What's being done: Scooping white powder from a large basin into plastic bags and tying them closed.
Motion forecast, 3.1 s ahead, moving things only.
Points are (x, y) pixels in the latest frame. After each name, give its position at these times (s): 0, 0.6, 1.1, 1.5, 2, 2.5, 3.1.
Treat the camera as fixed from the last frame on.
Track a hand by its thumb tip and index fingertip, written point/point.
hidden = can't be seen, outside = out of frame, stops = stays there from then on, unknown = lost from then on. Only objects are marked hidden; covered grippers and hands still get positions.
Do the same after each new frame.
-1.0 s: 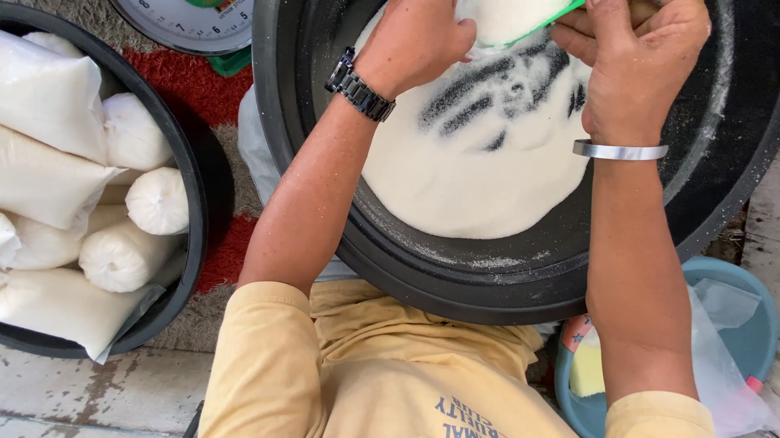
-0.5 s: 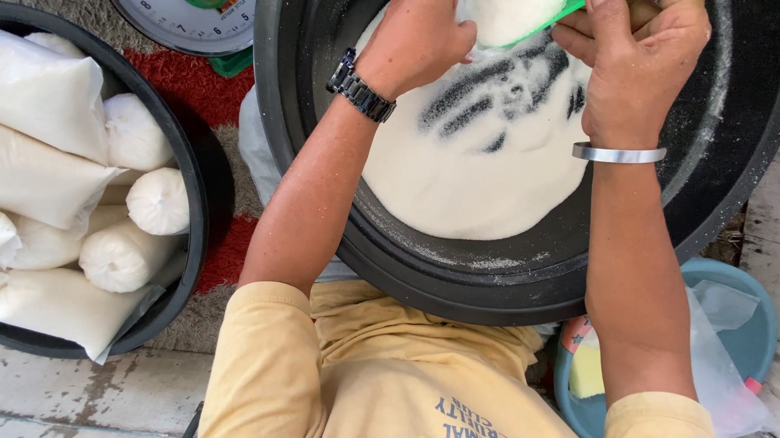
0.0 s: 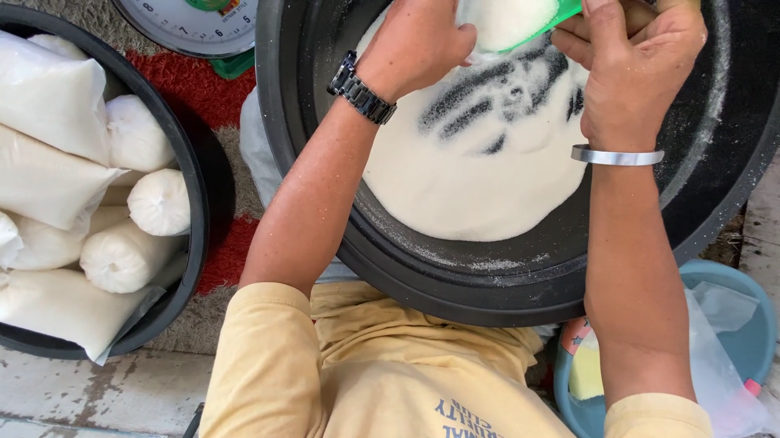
left hand: (458, 30)/(454, 31) (460, 34)/(453, 32) (459, 32)/(455, 27) (459, 35)/(456, 25) (457, 35)/(460, 18) (455, 37)/(461, 14) (459, 37)/(465, 5)

